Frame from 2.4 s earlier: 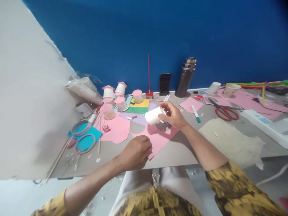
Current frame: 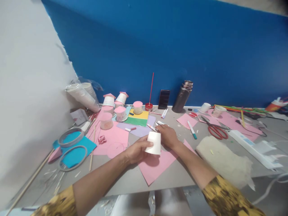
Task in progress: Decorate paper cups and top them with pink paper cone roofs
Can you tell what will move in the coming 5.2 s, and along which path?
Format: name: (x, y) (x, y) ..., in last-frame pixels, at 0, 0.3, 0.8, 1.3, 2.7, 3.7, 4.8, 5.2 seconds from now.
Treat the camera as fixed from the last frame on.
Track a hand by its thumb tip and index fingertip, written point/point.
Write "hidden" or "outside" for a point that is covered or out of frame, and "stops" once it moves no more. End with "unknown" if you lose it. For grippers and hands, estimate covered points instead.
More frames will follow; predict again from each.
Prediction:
white paper cup: (153, 143) (144, 131) (141, 129) (143, 131) stops
white marker with peach tip: hidden (166, 119) (166, 128) (165, 134) (163, 135) (163, 136) (164, 134) (165, 132)
left hand: (154, 144)/(158, 138) (141, 126)/(147, 127) (137, 124)/(146, 126) (141, 126)/(147, 128) (143, 126)/(146, 127) (143, 127)/(146, 127) (142, 127)/(147, 128) (141, 127)/(148, 128)
right hand: (157, 132)/(155, 131) (165, 122)/(161, 118) (166, 129)/(162, 126) (163, 135)/(160, 134) (161, 136)/(158, 135) (161, 137)/(159, 136) (162, 135)/(160, 134) (163, 133)/(161, 132)

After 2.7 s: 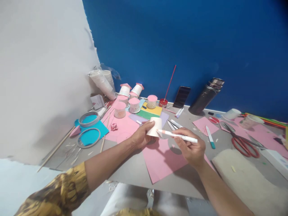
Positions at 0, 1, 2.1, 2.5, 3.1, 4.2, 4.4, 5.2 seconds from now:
white marker with peach tip: (177, 136) (177, 137) (180, 135) (181, 134) (182, 134) (183, 138) (184, 138) (184, 135)
left hand: (155, 122)/(158, 123) (155, 122)/(158, 123) (154, 122)/(159, 124) (153, 122)/(161, 125) (153, 121)/(162, 125) (152, 120)/(160, 123) (151, 120)/(160, 123) (154, 122)/(163, 125)
right hand: (175, 137)/(172, 135) (175, 138)/(172, 136) (177, 135)/(175, 134) (178, 133)/(176, 132) (180, 134)/(177, 133) (182, 137)/(179, 137) (182, 138)/(179, 138) (182, 134)/(180, 134)

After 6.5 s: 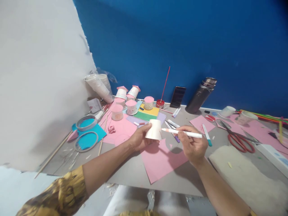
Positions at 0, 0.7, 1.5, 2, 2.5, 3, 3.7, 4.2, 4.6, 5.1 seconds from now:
white marker with peach tip: (181, 133) (178, 133) (176, 136) (174, 138) (185, 131) (178, 134) stops
right hand: (178, 132)/(176, 132) (176, 132)/(174, 133) (173, 135)/(171, 137) (171, 137)/(170, 139) (182, 130)/(179, 130) (176, 133)/(174, 133) (176, 133)/(174, 133) (178, 132)/(176, 133) stops

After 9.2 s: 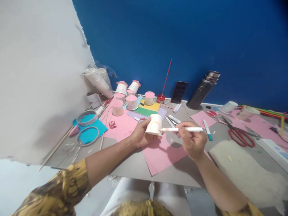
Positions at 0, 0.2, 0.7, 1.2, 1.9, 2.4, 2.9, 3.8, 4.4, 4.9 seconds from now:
right hand: (180, 127)/(176, 130) (179, 127)/(176, 131) (177, 129)/(175, 130) (176, 130)/(173, 132) (177, 130)/(175, 135) (178, 129)/(175, 131) (176, 130)/(174, 133) (174, 131)/(172, 134) (177, 128)/(174, 130) (178, 128)/(175, 132)

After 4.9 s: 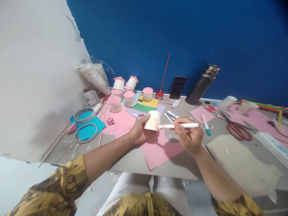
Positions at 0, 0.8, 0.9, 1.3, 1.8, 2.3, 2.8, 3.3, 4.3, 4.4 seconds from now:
white paper cup: (153, 121) (153, 121) (153, 120) (149, 115) (154, 129) (155, 130) (155, 130) (155, 130) (147, 115) (147, 115)
white marker with peach tip: (178, 126) (183, 118) (182, 117) (184, 115) (192, 144) (189, 151) (194, 147) (202, 120) (177, 112) (175, 113)
left hand: (150, 114)/(158, 117) (150, 113)/(160, 118) (150, 113)/(160, 117) (147, 109)/(153, 112) (152, 136)/(156, 121) (153, 141)/(157, 141) (109, 161)/(106, 172) unknown
right hand: (175, 124)/(172, 127) (181, 117)/(178, 117) (181, 114)/(179, 115) (182, 111)/(181, 116) (195, 142)/(191, 142) (191, 146)/(186, 146) (198, 143)/(194, 144) (202, 114)/(195, 117) (175, 109)/(173, 113) (172, 110)/(171, 113)

